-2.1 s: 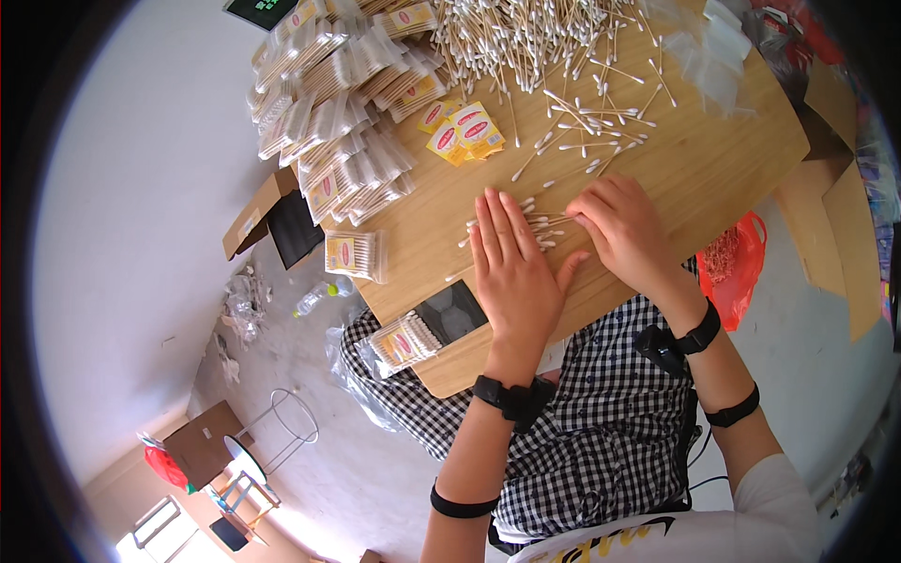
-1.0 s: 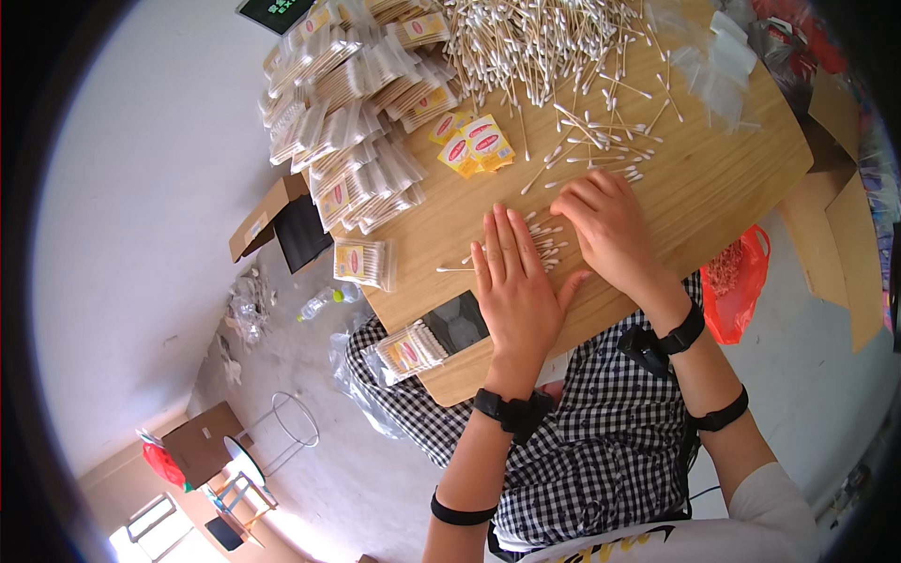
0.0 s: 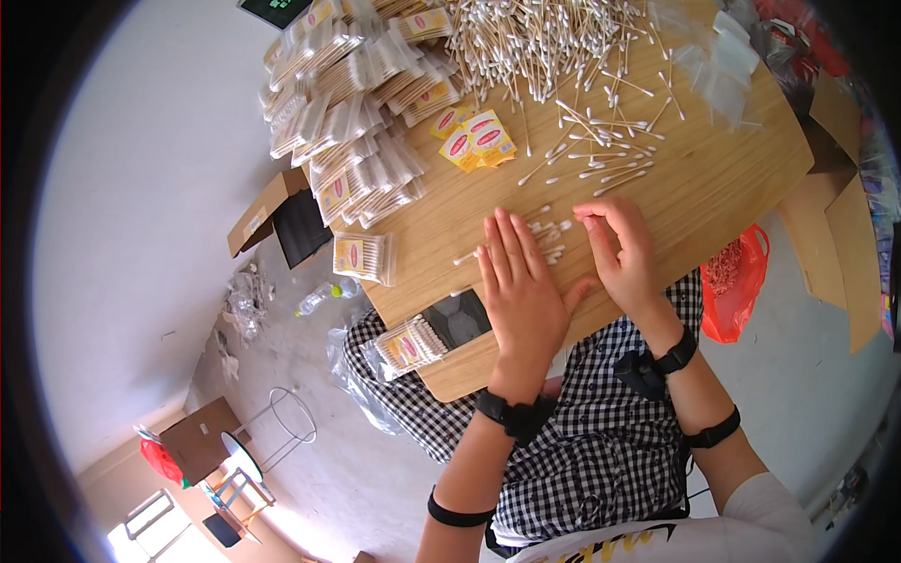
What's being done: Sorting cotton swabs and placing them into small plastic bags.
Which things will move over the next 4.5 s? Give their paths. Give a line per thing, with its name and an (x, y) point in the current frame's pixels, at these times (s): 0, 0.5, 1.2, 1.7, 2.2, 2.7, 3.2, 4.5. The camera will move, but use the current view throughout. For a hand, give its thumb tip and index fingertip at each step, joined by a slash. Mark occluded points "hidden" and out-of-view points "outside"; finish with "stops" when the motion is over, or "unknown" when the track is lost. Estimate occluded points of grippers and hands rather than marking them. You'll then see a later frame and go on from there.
bunch of cotton swabs: (524, 248) (520, 244) (516, 239) (512, 234) (506, 235) (506, 240) (521, 245) (523, 267)
single cotton swab: hidden hidden hidden hidden hidden hidden (470, 287) (458, 322)
right hand: (589, 219)/(582, 211) (584, 226)/(572, 216) (587, 224)/(573, 211) (573, 233)/(566, 218) (541, 240)/(541, 234) (542, 235)/(551, 225) (578, 206)/(570, 182) (502, 229)/(498, 181)

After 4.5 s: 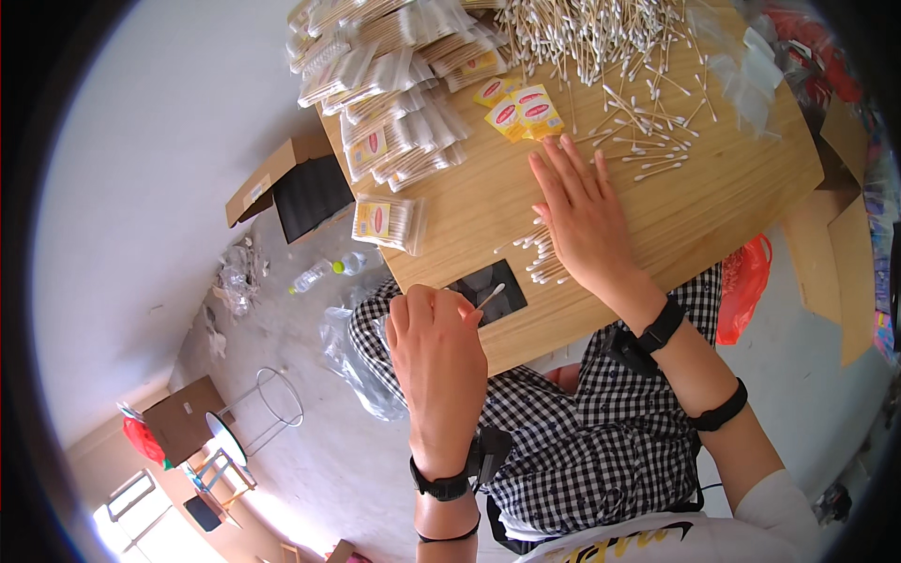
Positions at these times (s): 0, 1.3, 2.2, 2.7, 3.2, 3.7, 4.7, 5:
single cotton swab: (487, 300) hidden (574, 289) hidden hidden hidden hidden hidden
left hand: (474, 319)/(465, 312) (552, 306)/(547, 303) (511, 273)/(470, 201) (520, 248)/(471, 204) (500, 240)/(467, 192) (622, 269)/(540, 195) (557, 287)/(495, 230) (509, 272)/(464, 220)
right hand: (535, 208)/(537, 159) (608, 223)/(602, 218) (604, 273)/(606, 266) (614, 187)/(582, 158) (640, 183)/(588, 155) (685, 211)/(636, 175) (641, 242)/(592, 193) (649, 220)/(600, 172)

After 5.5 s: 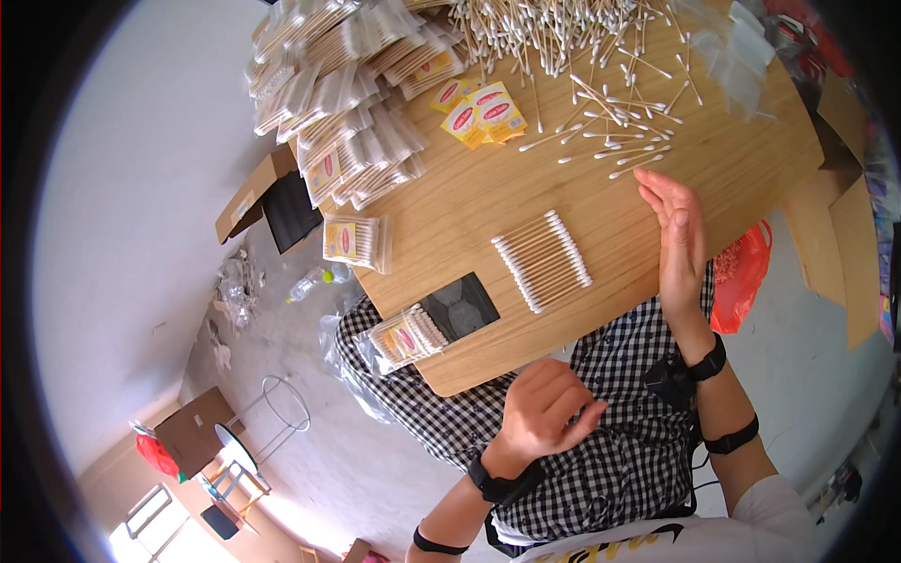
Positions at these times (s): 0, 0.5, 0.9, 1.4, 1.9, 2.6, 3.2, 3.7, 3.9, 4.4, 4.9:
left hand: (595, 406)/(583, 385) (599, 280)/(514, 225) (595, 270)/(519, 221) (606, 261)/(527, 211) (606, 279)/(528, 218) unknown
right hand: (681, 210)/(649, 177) (585, 235)/(588, 223) (565, 228)/(567, 223) (569, 217)/(577, 213) (735, 253)/(729, 238) (607, 257)/(604, 275) (608, 251)/(598, 258) (607, 246)/(591, 248) (605, 245)/(589, 247) (602, 227)/(589, 234) (599, 231)/(584, 237)

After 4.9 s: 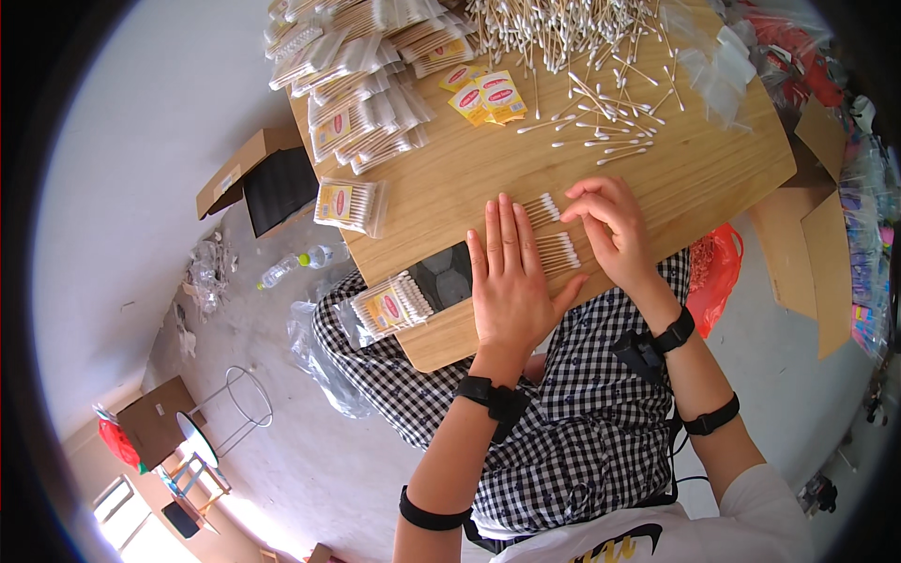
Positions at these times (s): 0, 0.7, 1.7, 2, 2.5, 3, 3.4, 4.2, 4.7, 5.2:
small bunch of cotton swabs: hidden (532, 207) (569, 165) (577, 165) stops
right hand: (583, 217)/(570, 221) (580, 213)/(565, 211) (556, 209)/(561, 163) (512, 224)/(510, 172) (504, 229)/(492, 177) (517, 221)/(489, 173) (511, 223)/(493, 172) (515, 221)/(498, 171) (504, 229)/(489, 182) (506, 228)/(484, 183)

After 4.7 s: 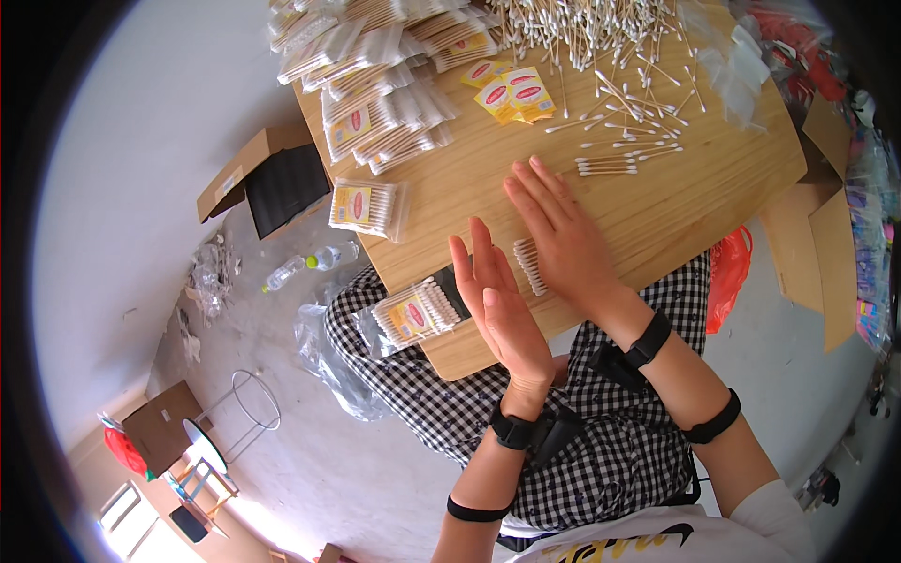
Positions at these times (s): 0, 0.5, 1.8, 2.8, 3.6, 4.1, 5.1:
bunch of cotton swabs: (555, 259) (553, 260) (444, 297) hidden hidden hidden hidden
small plastic swab bag with yellow label: (412, 312) (412, 312) (437, 301) (429, 305) (427, 307) (409, 311) (564, 292)
left hand: (486, 286)/(451, 234) (452, 301)/(415, 252) (384, 270)/(408, 282) (384, 270)/(402, 283) (440, 333)/(415, 284) (420, 304)/(395, 285) (568, 292)/(564, 274)
right hand: (528, 230)/(513, 182) (529, 228)/(507, 182) (449, 256)/(420, 214) (411, 271)/(386, 226) (432, 286)/(416, 239) (421, 301)/(409, 248) (592, 275)/(548, 266)

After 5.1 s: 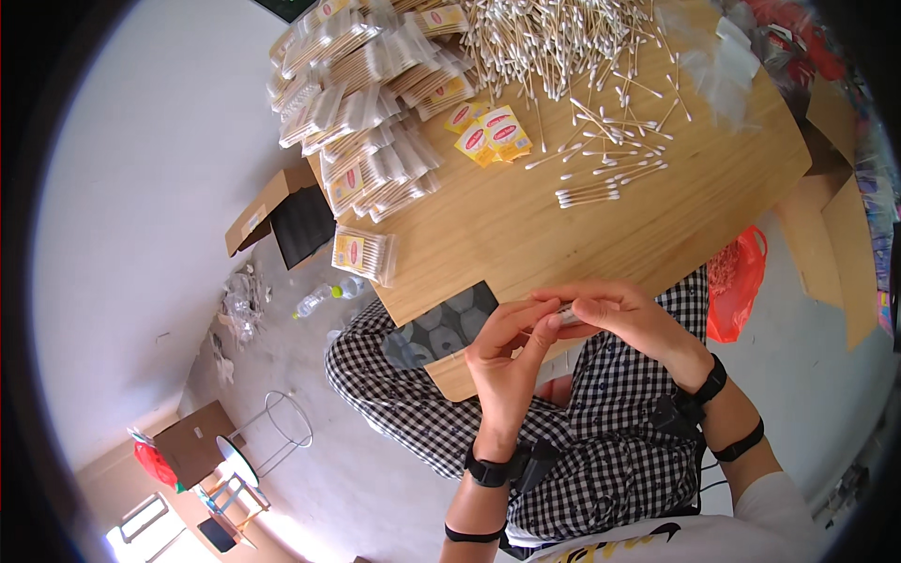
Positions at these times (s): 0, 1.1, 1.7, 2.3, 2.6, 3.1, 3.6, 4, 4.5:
small plastic swab bag with yellow label: (558, 318) (557, 317) (550, 333) (544, 327) (553, 317) (547, 316) (551, 293) (546, 321) (541, 323)
left hand: (556, 319)/(552, 303) (539, 316)/(544, 302) (529, 333)/(533, 324) (564, 343)/(563, 310) (554, 325)/(553, 298) (548, 329)/(541, 294) (547, 312)/(535, 274) (541, 334)/(536, 305) (556, 330)/(541, 303)
right hand: (574, 305)/(537, 296) (575, 293)/(534, 292) (578, 283)/(526, 307) (577, 277)/(526, 297) (580, 288)/(528, 291) (574, 291)/(531, 287) (584, 262)/(537, 270) (564, 313)/(529, 288) (555, 312)/(531, 288)

